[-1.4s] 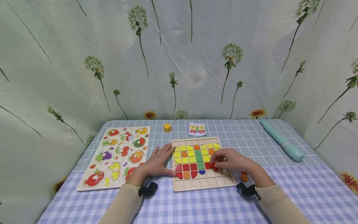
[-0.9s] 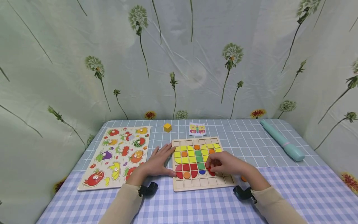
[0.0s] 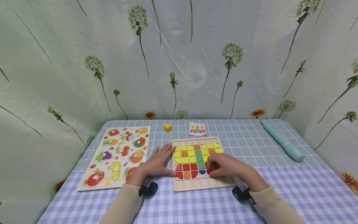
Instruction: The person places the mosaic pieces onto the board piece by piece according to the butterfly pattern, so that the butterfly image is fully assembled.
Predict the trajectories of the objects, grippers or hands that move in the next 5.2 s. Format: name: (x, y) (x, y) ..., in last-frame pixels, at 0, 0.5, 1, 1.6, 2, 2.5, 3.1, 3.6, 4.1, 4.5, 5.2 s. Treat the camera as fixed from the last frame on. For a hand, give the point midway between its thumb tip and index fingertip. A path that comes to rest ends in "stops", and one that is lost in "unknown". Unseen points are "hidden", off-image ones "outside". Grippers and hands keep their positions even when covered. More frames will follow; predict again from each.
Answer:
red quarter-circle mosaic piece: (244, 172) (244, 172) (244, 172) (244, 171) (242, 167) (240, 162) (233, 165) (226, 169) stops
right hand: (207, 175) (208, 174) (223, 171) (239, 172) (240, 170) (236, 168) (232, 165) (225, 169) (224, 170) (224, 171) (228, 171)

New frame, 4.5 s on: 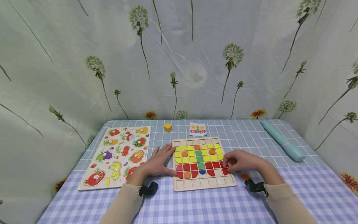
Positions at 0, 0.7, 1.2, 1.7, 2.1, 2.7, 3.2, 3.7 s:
orange round mosaic piece: (246, 177) (246, 177) (246, 177) (239, 172) (238, 171) (239, 171) (233, 163) hidden
right hand: (224, 171) (228, 171) (239, 175) (236, 174) (236, 173) (237, 174) (230, 165) unknown

